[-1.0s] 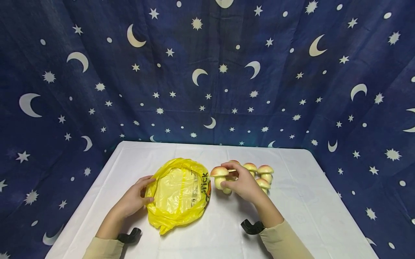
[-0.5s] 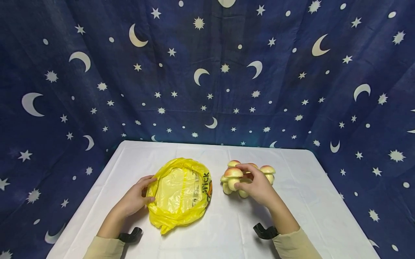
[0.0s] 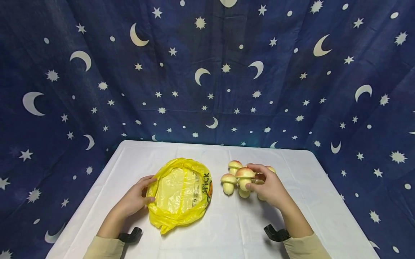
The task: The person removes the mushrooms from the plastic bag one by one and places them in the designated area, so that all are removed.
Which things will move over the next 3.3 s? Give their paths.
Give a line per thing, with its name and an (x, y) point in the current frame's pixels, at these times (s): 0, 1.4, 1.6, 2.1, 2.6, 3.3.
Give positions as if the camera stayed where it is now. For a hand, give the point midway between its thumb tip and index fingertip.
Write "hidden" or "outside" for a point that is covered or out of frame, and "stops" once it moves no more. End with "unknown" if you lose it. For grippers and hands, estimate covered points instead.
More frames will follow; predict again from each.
toy mushroom with reddish cap: (245, 178) (274, 180) (277, 181) (280, 183) (281, 188) (280, 191)
right hand: (248, 176) (277, 178) (280, 180) (284, 182) (284, 187) (284, 190)

